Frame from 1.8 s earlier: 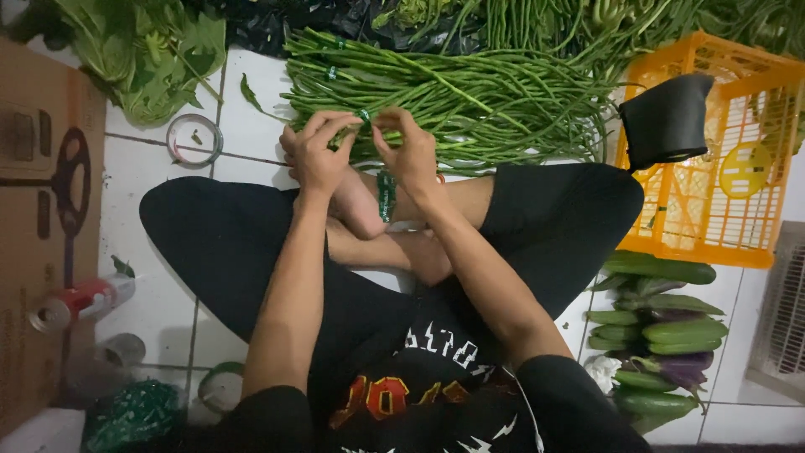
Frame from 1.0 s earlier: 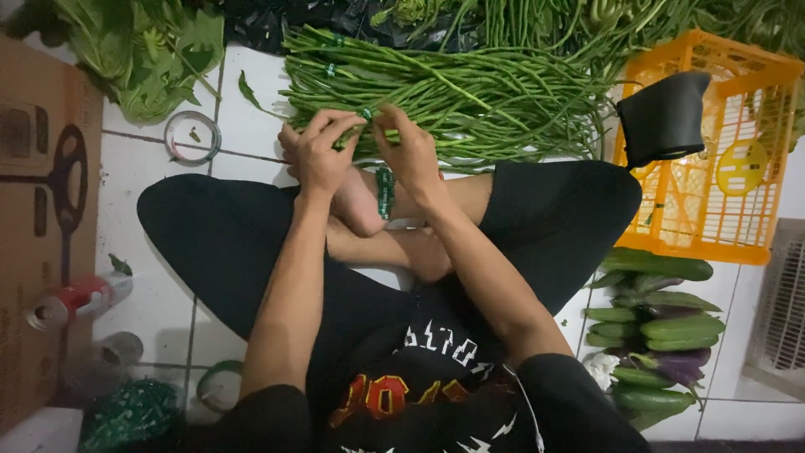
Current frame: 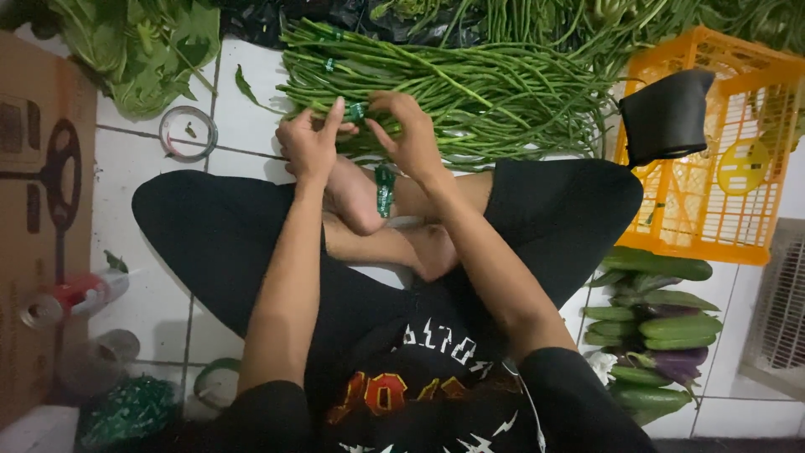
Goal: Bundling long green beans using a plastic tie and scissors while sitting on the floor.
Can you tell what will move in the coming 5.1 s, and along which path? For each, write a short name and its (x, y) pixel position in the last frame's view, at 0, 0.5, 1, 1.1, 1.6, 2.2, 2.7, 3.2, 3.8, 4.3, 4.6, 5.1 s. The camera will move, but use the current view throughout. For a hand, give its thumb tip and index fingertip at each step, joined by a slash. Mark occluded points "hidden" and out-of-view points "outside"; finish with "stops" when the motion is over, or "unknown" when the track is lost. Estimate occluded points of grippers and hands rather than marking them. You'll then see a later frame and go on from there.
bundle of long green beans with green tie: (358, 112) (365, 94) (394, 77) (390, 84) (371, 109) (365, 124) (366, 122) (371, 123) (371, 121) (369, 125) (366, 121) (340, 108)
left hand: (341, 100)/(343, 129) (332, 109)/(319, 116) (389, 90)/(392, 61) (375, 90)/(380, 70) (355, 115)/(344, 101) (357, 117)/(321, 117) (347, 125)/(337, 110) (351, 131)/(347, 116) (358, 131)/(349, 117) (352, 136)/(345, 127) (353, 138)/(342, 124) (321, 112)/(312, 106)
right hand: (369, 116)/(370, 103) (375, 107)/(378, 88) (398, 93)/(415, 73) (394, 102)/(409, 81) (386, 116)/(398, 96) (376, 132)/(384, 110) (372, 134)/(381, 113) (373, 135)/(379, 119) (372, 136)/(377, 121) (369, 138)/(382, 120) (363, 144)/(372, 129) (434, 92)/(435, 84)

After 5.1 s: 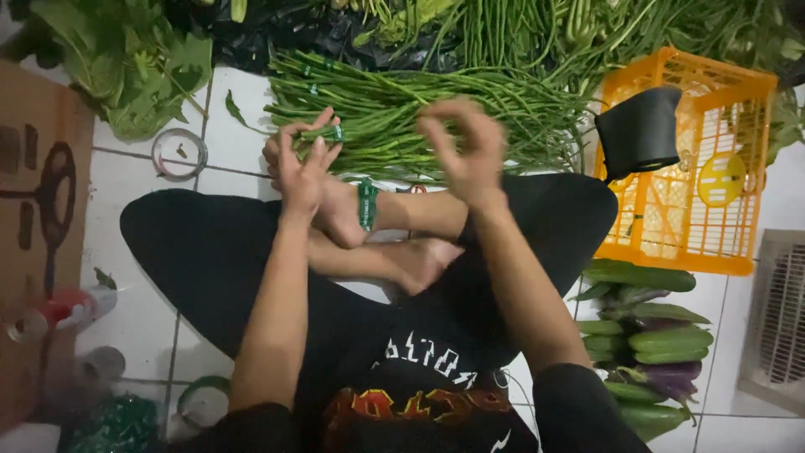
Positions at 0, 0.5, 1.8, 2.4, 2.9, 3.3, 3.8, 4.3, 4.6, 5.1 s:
bundle of long green beans with green tie: (337, 132) (346, 149) (340, 123) (344, 122) (347, 124) (353, 128) (353, 127) (361, 130) stops
left hand: (320, 136)/(311, 131) (339, 152)/(338, 140) (320, 126)/(320, 114) (326, 128)/(329, 113) (335, 131)/(337, 113) (344, 136)/(343, 119) (334, 136)/(336, 126) (354, 149)/(356, 146) (356, 156)/(362, 148) (352, 150)/(357, 143)
right hand: (422, 119)/(422, 112) (354, 174)/(352, 139) (383, 154)/(385, 138) (357, 141)/(355, 119) (357, 143)/(362, 121) (354, 145)/(372, 117) (355, 143)/(368, 116) (363, 147)/(376, 118) (370, 153)/(377, 129) (366, 151)/(380, 122)

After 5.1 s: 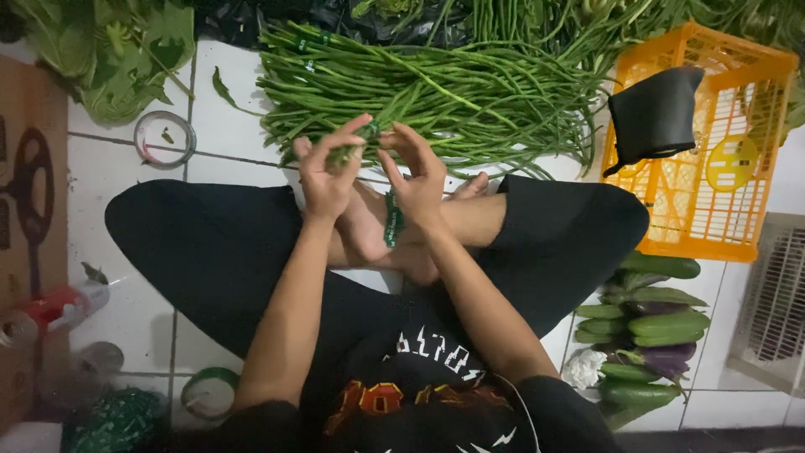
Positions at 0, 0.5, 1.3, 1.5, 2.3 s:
bundle of long green beans with green tie: (371, 131) (359, 125) (362, 129) (360, 130) (357, 140)
left hand: (363, 151)/(370, 145) (340, 131)/(335, 122) (346, 135)/(340, 131) (345, 135)/(338, 130) (329, 120)/(328, 135)
right hand: (377, 151)/(394, 122) (370, 147)/(384, 111) (362, 149)/(375, 116) (364, 149)/(382, 109) (367, 140)/(368, 126)

